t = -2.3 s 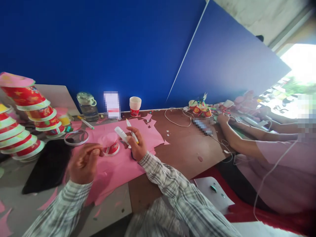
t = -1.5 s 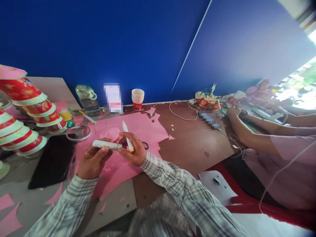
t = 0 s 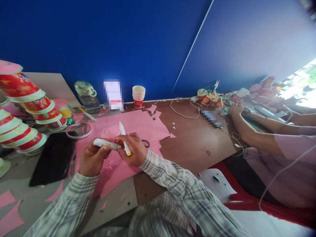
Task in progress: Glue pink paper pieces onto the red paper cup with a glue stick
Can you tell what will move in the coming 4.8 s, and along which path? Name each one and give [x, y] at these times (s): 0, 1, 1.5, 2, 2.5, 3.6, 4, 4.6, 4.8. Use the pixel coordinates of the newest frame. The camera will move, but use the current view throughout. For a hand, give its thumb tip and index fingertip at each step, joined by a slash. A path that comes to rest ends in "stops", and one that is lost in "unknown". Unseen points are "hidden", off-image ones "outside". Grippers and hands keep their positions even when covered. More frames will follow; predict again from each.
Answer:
white marker with yellow end: [125, 139] [124, 137] [126, 139] [127, 135] [128, 135] [127, 135] [128, 139] [132, 139] [128, 142]
left hand: [108, 146]/[108, 140] [114, 147]/[111, 145] [109, 147]/[108, 143] [109, 147]/[109, 142] [106, 146]/[107, 141] [107, 147]/[108, 141] [106, 148]/[108, 140] [105, 153]/[110, 141] [108, 149]/[110, 141]
right hand: [119, 149]/[115, 139] [116, 149]/[116, 140] [117, 150]/[117, 141] [114, 152]/[117, 142] [115, 152]/[117, 142] [113, 153]/[117, 144] [115, 152]/[117, 144] [119, 149]/[120, 143] [114, 155]/[118, 145]

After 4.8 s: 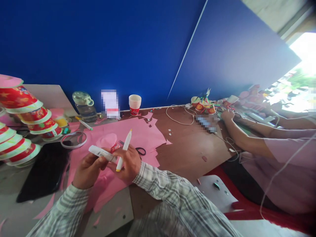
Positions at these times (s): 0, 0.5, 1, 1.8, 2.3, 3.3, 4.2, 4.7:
white glue stick: [101, 153] [99, 154] [100, 154] [99, 155] [122, 143] [125, 145] [128, 143] [133, 137]
white marker with yellow end: [124, 150] [131, 126] [131, 130] [129, 135] [129, 135] [129, 135] [129, 135] hidden
round pink paper piece: [108, 140] [108, 140] [108, 140] [108, 140] [108, 140] [109, 142] [68, 140] [120, 156]
red paper cup: [113, 147] [113, 147] [113, 147] [113, 147] [113, 147] [116, 149] [102, 146] [102, 146]
left hand: [103, 159]/[106, 150] [97, 155]/[102, 151] [99, 156]/[104, 151] [100, 159]/[103, 153] [107, 160]/[107, 150] [115, 149]/[112, 133] [59, 144]/[69, 127] [119, 152]/[121, 147]
right hand: [110, 164]/[114, 154] [128, 139]/[126, 128] [131, 136]/[135, 125] [106, 175]/[104, 150] [126, 156]/[121, 145] [126, 150]/[123, 141] [128, 149]/[129, 137] [133, 144]/[131, 134]

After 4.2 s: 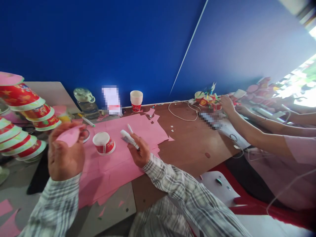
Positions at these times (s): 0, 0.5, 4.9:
white glue stick: [129, 139] [134, 134] [123, 151]
round pink paper piece: [69, 137] [122, 152] [118, 147]
left hand: [59, 141]/[69, 124] [121, 148]/[123, 143] [122, 152]/[122, 143]
right hand: [130, 145]/[130, 133] [134, 140]/[132, 131] [122, 150]/[122, 146]

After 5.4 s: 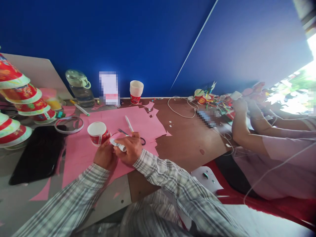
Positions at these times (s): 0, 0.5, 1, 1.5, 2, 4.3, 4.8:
white glue stick: [118, 145] [131, 127] [126, 131] [119, 143] [119, 143] [124, 139] [125, 137]
round pink paper piece: [116, 138] [117, 141] [119, 145] [117, 136] [116, 135] [113, 141] [114, 141]
right hand: [117, 144]/[117, 140] [128, 132]/[129, 123] [125, 135]/[124, 126] [116, 147]/[114, 140] [117, 145]/[116, 139] [121, 142]/[121, 135] [122, 139]/[122, 134]

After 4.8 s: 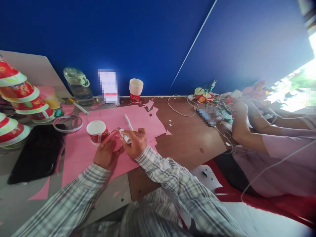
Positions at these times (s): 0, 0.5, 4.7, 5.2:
white glue stick: [125, 136] [126, 135] [131, 127] [128, 129]
right hand: [122, 138]/[121, 133] [123, 137]/[123, 132] [127, 131]/[129, 122] [125, 134]/[125, 124]

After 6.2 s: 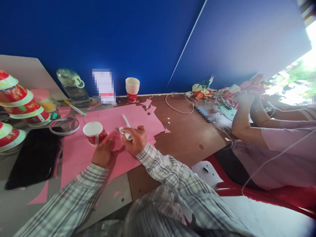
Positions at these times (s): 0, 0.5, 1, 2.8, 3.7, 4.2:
white glue stick: [125, 134] [125, 134] [121, 136] [123, 137] [119, 139] [133, 120]
right hand: [120, 137]/[120, 131] [121, 135]/[121, 131] [118, 139]/[117, 134] [119, 140]/[117, 134] [115, 140]/[114, 136] [132, 126]/[128, 119]

